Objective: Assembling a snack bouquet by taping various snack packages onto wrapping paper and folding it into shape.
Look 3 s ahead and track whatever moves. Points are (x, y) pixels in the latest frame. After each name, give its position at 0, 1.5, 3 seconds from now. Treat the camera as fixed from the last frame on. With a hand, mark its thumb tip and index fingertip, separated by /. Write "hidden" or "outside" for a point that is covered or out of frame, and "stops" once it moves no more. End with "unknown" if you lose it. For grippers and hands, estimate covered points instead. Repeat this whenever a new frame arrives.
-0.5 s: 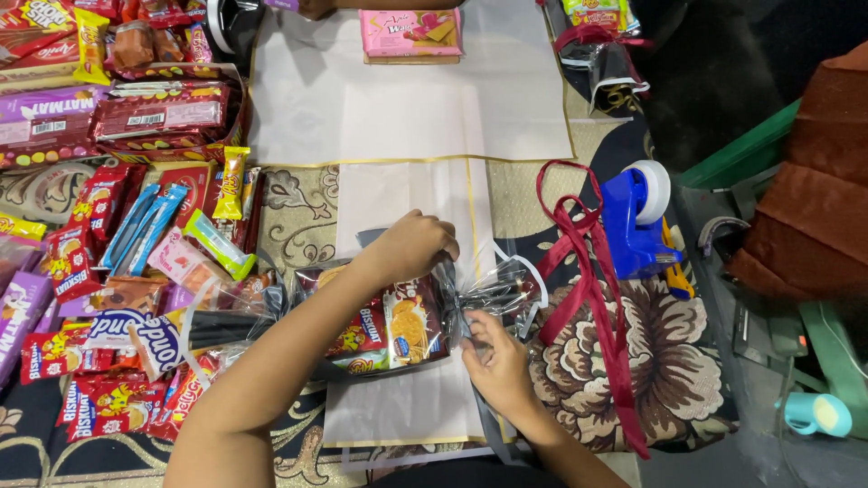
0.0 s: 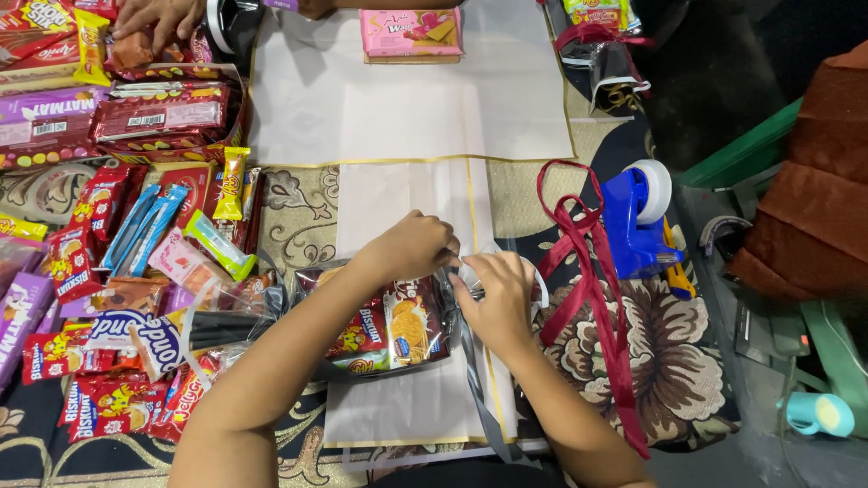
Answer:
left hand: (452, 260)/(455, 256) (454, 279)/(456, 282) (461, 289)/(456, 287)
right hand: (450, 278)/(462, 263) (455, 282)/(456, 262) (470, 268)/(468, 268)

